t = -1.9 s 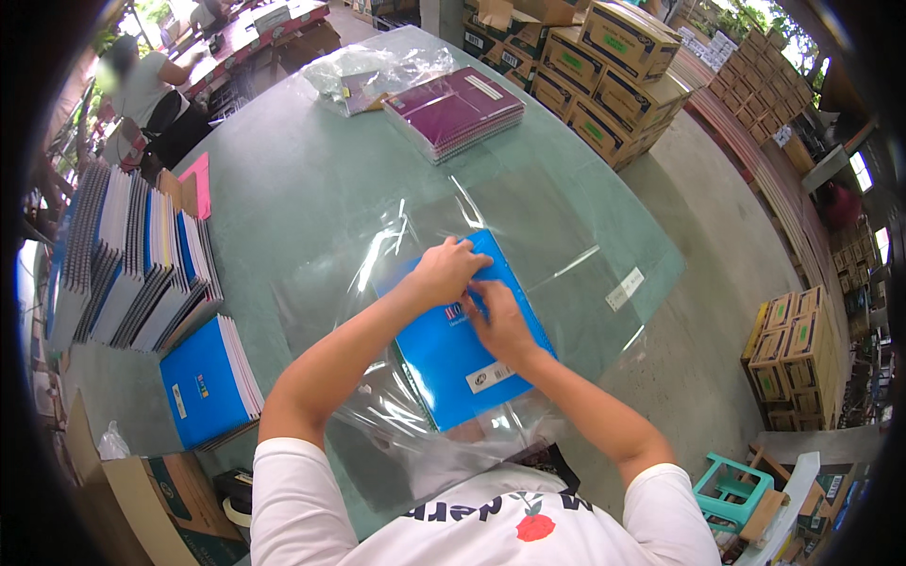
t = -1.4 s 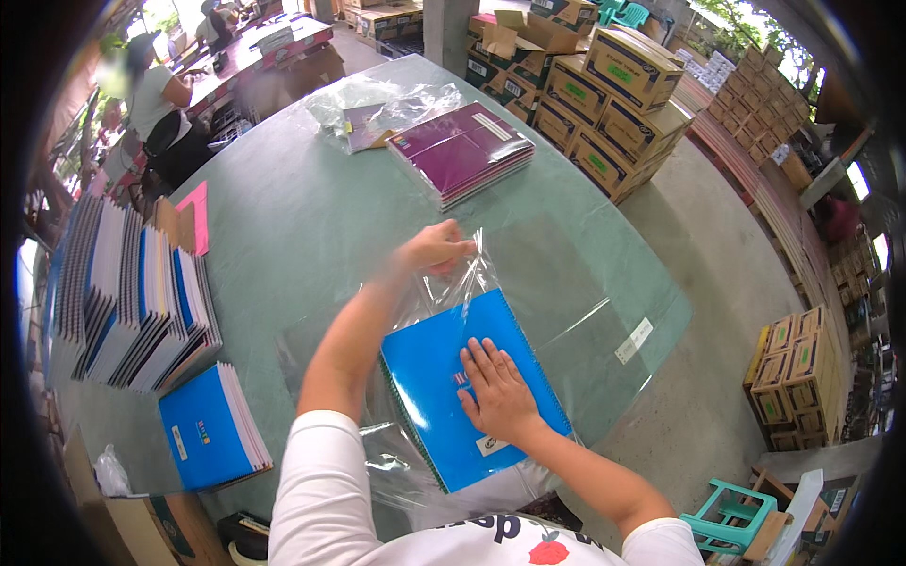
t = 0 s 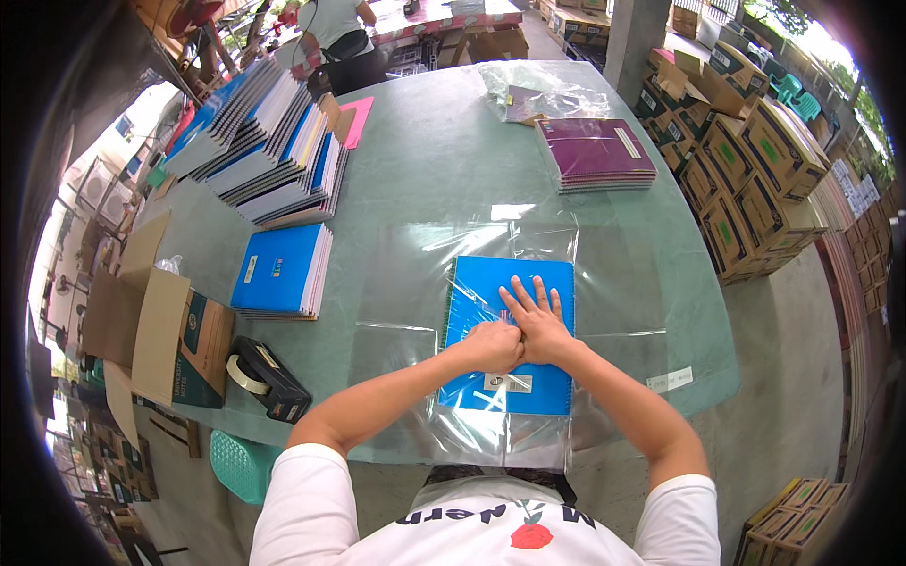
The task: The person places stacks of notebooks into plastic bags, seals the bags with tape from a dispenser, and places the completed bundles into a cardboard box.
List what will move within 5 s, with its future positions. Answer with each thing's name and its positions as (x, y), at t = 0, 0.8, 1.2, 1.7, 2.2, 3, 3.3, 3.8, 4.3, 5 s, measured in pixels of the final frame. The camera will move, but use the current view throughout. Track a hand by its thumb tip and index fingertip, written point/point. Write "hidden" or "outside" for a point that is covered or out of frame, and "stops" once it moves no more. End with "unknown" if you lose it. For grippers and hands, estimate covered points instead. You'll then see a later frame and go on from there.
clear plastic wrapping sheet: (503, 344) (507, 340) (506, 342) (508, 338) (510, 341) (506, 343) (511, 342) (505, 339) (511, 333) (480, 365)
left hand: (517, 354)/(504, 353) (516, 351)/(505, 352) (500, 445)/(503, 438) (502, 320)/(480, 275) (258, 404)/(261, 408) (315, 372)/(317, 378) (518, 295)/(513, 310) (514, 346)/(492, 348) (457, 282)/(444, 278) (405, 400)/(292, 279)
right hand: (503, 373)/(500, 292) (520, 357)/(495, 329) (519, 329)/(520, 318) (526, 338)/(522, 295) (529, 345)/(516, 284) (520, 344)/(516, 269) (521, 353)/(520, 270) (511, 305)/(521, 246) (573, 280)/(574, 275) (548, 393)/(596, 313)

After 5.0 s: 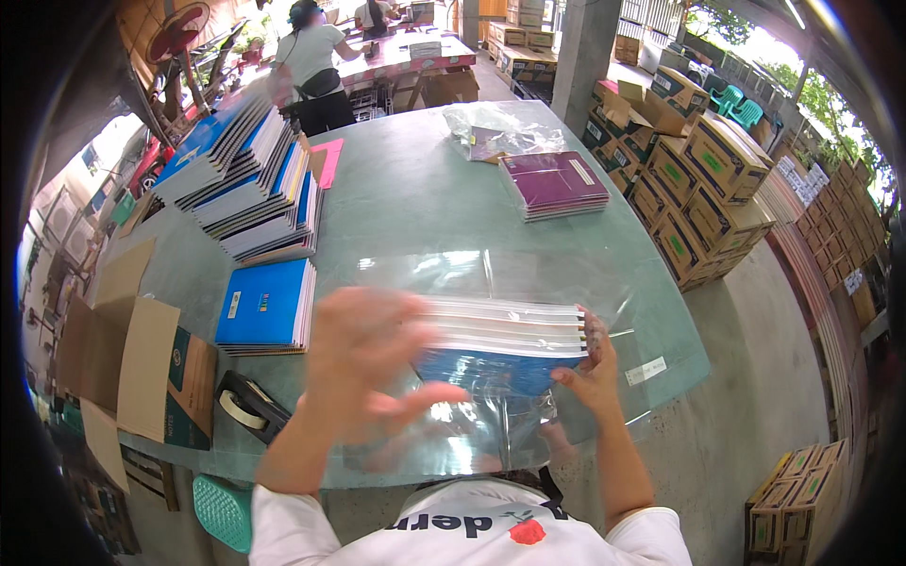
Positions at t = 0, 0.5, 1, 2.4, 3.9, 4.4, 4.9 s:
stack of spiral notebooks with blue and purple covers: (498, 347) (485, 350) (484, 337) (479, 346) (482, 348) (466, 353) (465, 364)
clear plastic wrapping sheet: (495, 357) (484, 363) (485, 342) (478, 350) (484, 348) (472, 355) (472, 358)
left hand: (447, 387)/(360, 272) (415, 486)/(425, 476) (409, 381)/(436, 338) (406, 371)/(393, 337) (436, 372)/(466, 350) (375, 383)/(358, 354) (248, 425)/(258, 435)
right hand: (548, 383)/(575, 312) (558, 381)/(579, 334) (535, 375)/(526, 349) (499, 395)/(492, 356) (534, 397)/(519, 342) (508, 358)/(474, 292) (517, 349)/(473, 284)

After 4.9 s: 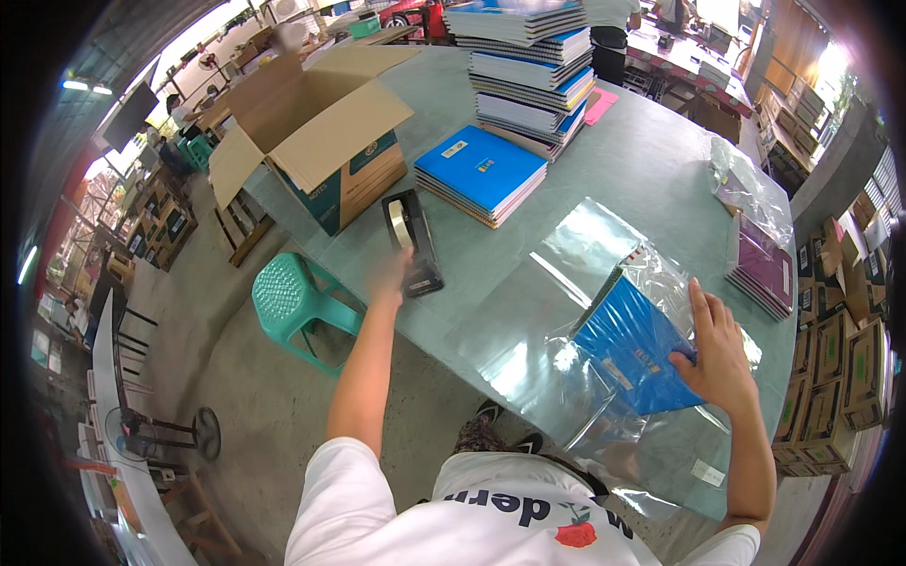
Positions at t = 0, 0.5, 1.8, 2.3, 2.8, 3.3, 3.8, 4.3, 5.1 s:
stack of spiral notebooks with blue and purple covers: (647, 337) (655, 347) (663, 355) (684, 343) (682, 340) (678, 350) (690, 342) (677, 344) (678, 341)
clear plastic wrapping sheet: (647, 340) (654, 352) (663, 355) (689, 335) (689, 329) (694, 352) (693, 355) (685, 350) (675, 344)
left hand: (397, 245)/(397, 260) (450, 298)/(449, 291) (681, 431)/(691, 435) (679, 275)/(671, 265) (674, 225)/(667, 260) (700, 364)/(758, 337) (638, 402)/(659, 384) (753, 252)/(784, 225) (628, 354)/(665, 330)
right hand: (679, 362)/(695, 284) (679, 362)/(677, 297) (667, 345)/(683, 255) (756, 335)/(745, 335) (785, 345)/(763, 330) (696, 415)/(732, 381) (726, 417)/(753, 399) (696, 406)/(715, 374) (678, 418)/(706, 371)

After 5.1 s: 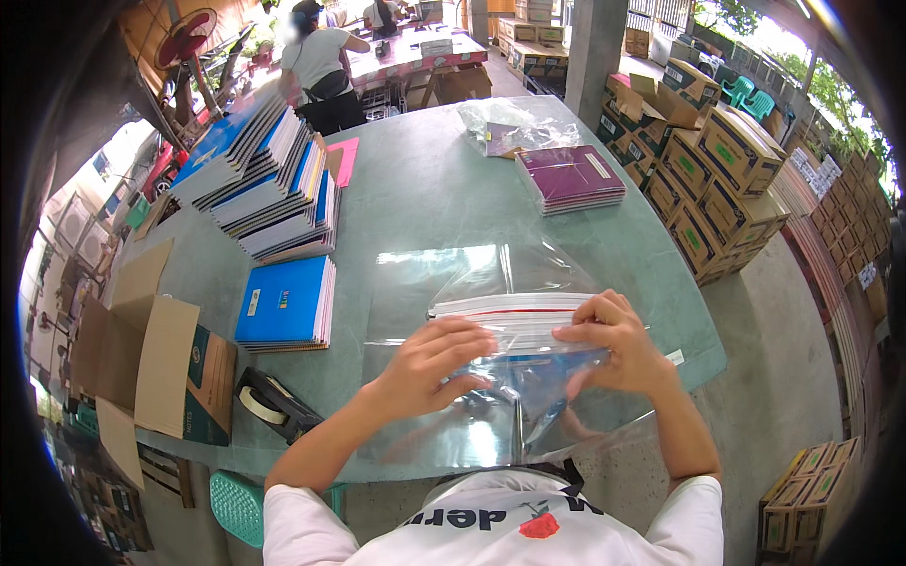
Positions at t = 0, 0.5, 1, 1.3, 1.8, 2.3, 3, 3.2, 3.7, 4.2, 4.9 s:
clear plastic wrapping sheet: (514, 344) (517, 344) (506, 345) (517, 344) (514, 344) (520, 335) (518, 329) (515, 324) (521, 318) (523, 346) (513, 337)
left hand: (481, 387)/(493, 347) (472, 427)/(520, 409) (426, 383)/(417, 332) (519, 400)/(513, 376) (448, 388)/(446, 345) (464, 361)/(457, 339) (459, 336)/(461, 327) (465, 335)/(466, 323) (474, 318)/(475, 300) (482, 366)/(500, 348) (491, 390)/(499, 375)
right hand: (573, 386)/(561, 337) (571, 378)/(554, 337) (567, 393)/(555, 340) (577, 392)/(558, 351) (565, 375)/(561, 348) (578, 344)/(575, 324) (577, 315)/(582, 301) (563, 314)/(567, 305) (561, 305)/(564, 293) (578, 352)/(549, 322) (537, 361)/(506, 303)

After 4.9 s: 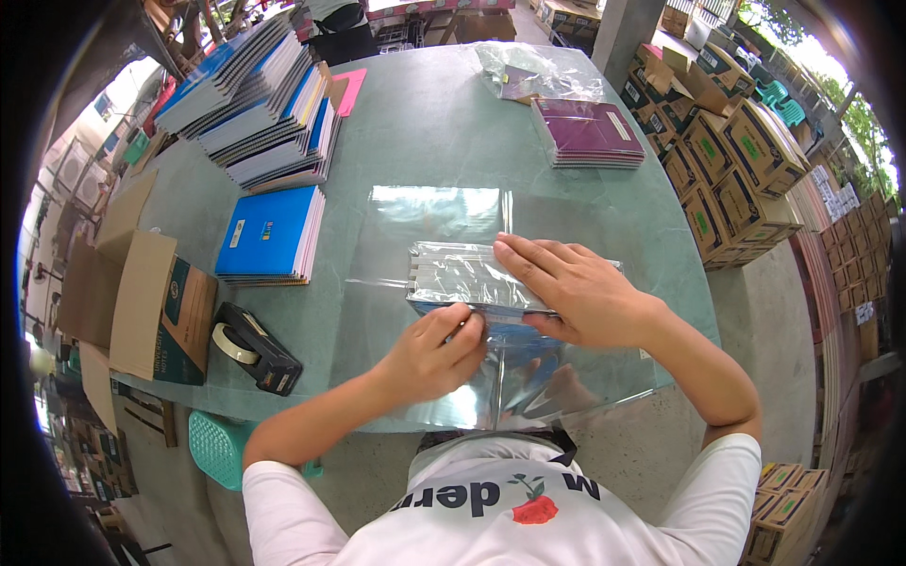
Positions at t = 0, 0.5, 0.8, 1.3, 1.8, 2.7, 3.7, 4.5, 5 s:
stack of spiral notebooks with blue and purple covers: (507, 290) (484, 307) (484, 312) (489, 322) (506, 312) (511, 361) (586, 121) (592, 113) (592, 113)
clear plastic wrapping sheet: (507, 290) (484, 307) (484, 312) (489, 322) (506, 312) (511, 361) (586, 121) (592, 113) (592, 113)
left hand: (475, 347)/(486, 331) (464, 316)/(469, 240) (235, 369)/(237, 372) (271, 386)/(276, 393) (507, 339)/(482, 336) (485, 388)/(464, 351) (429, 291)/(428, 283) (243, 257)/(226, 254) (263, 261)/(278, 269)
right hand: (531, 322)/(504, 251) (537, 317)/(496, 246) (547, 312)/(506, 240) (543, 306)/(502, 238) (529, 310)/(499, 239) (566, 352)/(542, 361) (609, 130)/(604, 129) (445, 188)/(449, 179) (304, 194)/(327, 185)

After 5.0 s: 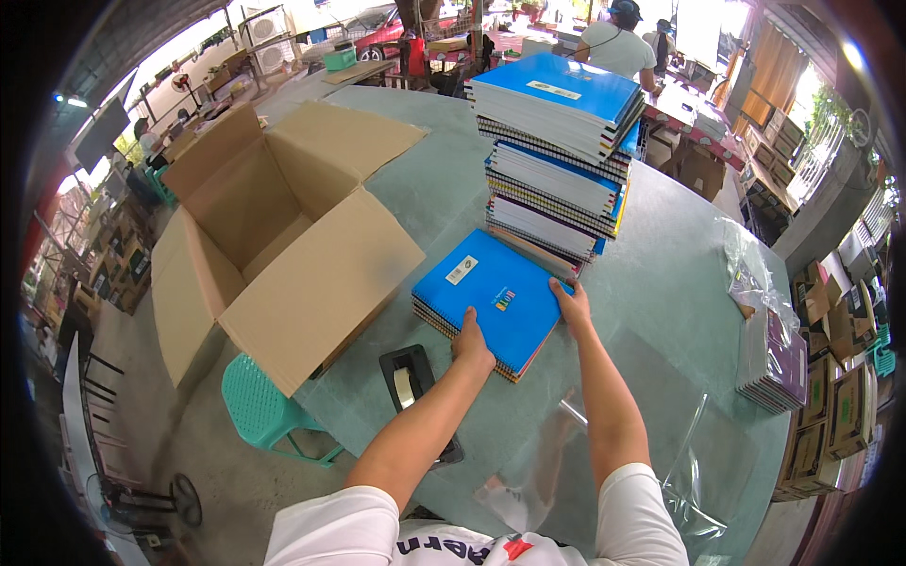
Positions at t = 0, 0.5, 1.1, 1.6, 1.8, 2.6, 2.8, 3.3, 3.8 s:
stack of spiral notebooks with blue cover: (491, 301) (525, 328) (665, 511) (656, 526) (654, 524) (624, 487) (641, 495) (622, 499) (632, 479)
black tape dispenser: (416, 400) (416, 400) (416, 400) (460, 352) (517, 317) (525, 323) stops
left hand: (468, 310)/(472, 322) (504, 333)/(507, 331) (590, 520)/(610, 470) (468, 384)/(421, 371) (515, 359)/(478, 333) (526, 498)/(538, 421) (600, 514)/(585, 430) (562, 510)/(567, 464) (567, 513)/(576, 469)
right hand: (549, 278)/(564, 277) (572, 335)/(572, 336) (671, 540)/(699, 510) (688, 542)/(700, 513) (703, 535)/(705, 511) (639, 521)/(680, 481) (657, 531)/(689, 485) (624, 537)/(677, 499) (613, 530)/(644, 502)

